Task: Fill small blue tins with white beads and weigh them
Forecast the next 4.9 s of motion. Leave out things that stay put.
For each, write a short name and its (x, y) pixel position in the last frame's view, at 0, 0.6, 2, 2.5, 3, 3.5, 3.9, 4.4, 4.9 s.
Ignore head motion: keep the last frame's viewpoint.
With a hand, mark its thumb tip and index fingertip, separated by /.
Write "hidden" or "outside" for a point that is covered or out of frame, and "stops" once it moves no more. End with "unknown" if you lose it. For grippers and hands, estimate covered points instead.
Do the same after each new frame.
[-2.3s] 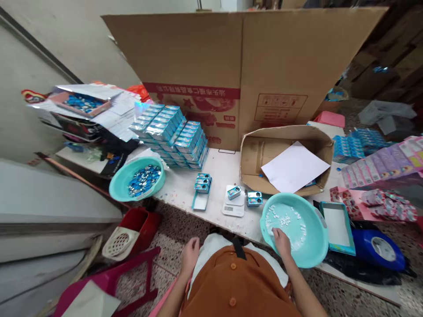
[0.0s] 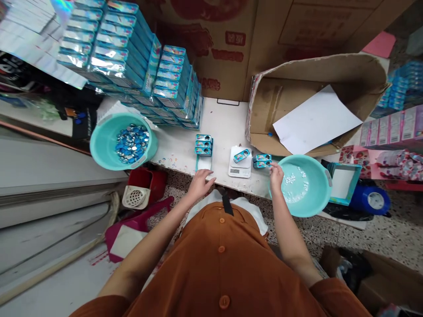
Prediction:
left hand: (215, 179)/(214, 174) (221, 189)/(220, 185) (215, 198)/(215, 193) (214, 201)/(214, 198) (216, 201)/(215, 197) (220, 198)/(220, 194) (227, 196)/(226, 191) (231, 202)/(231, 197) (225, 207)/(225, 203)
right hand: (274, 166)/(270, 164) (279, 168)/(275, 166) (262, 158)/(259, 156) (248, 150)/(248, 150) (266, 153)/(264, 158) (273, 166)/(273, 163) (281, 173)/(282, 171) (280, 176)/(281, 173) (269, 170)/(271, 167)

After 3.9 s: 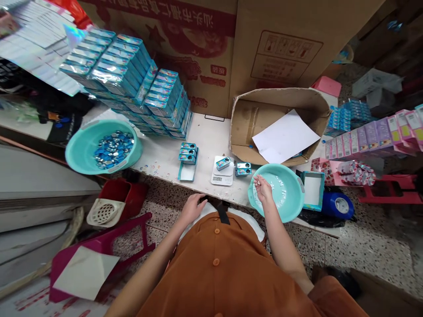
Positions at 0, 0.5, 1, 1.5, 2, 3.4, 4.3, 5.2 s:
small blue tin: (223, 163) (223, 163) (223, 163) (223, 163) (223, 163) (190, 164) (185, 164) (185, 164)
handful of white beads: (256, 181) (256, 184) (249, 176) (252, 179) (255, 183) hidden hidden hidden
left hand: (206, 200)/(206, 197) (210, 207)/(210, 203) (204, 213)/(204, 209) (198, 210)/(198, 207) (208, 181)/(207, 177) (187, 166)/(190, 161) (199, 178)/(204, 167) (243, 181)/(246, 176)
right hand: (257, 177)/(258, 176) (257, 180)/(257, 178) (247, 175)/(248, 172) (236, 161)/(235, 158) (256, 176)/(253, 179) (253, 207)/(253, 207) (254, 205)/(252, 204) (277, 206)/(275, 204)

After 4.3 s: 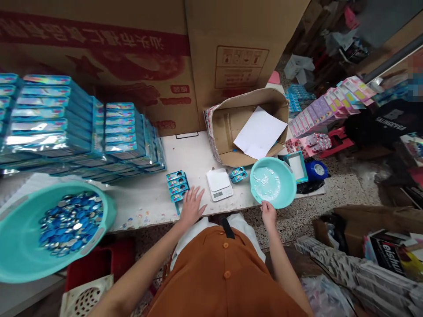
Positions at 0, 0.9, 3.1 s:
small blue tin: (239, 178) (242, 182) (214, 176)
left hand: (204, 203)/(204, 190) (243, 185)/(244, 180) unknown
right hand: (263, 202)/(260, 202) (278, 193)/(276, 192) (250, 181)/(253, 170)

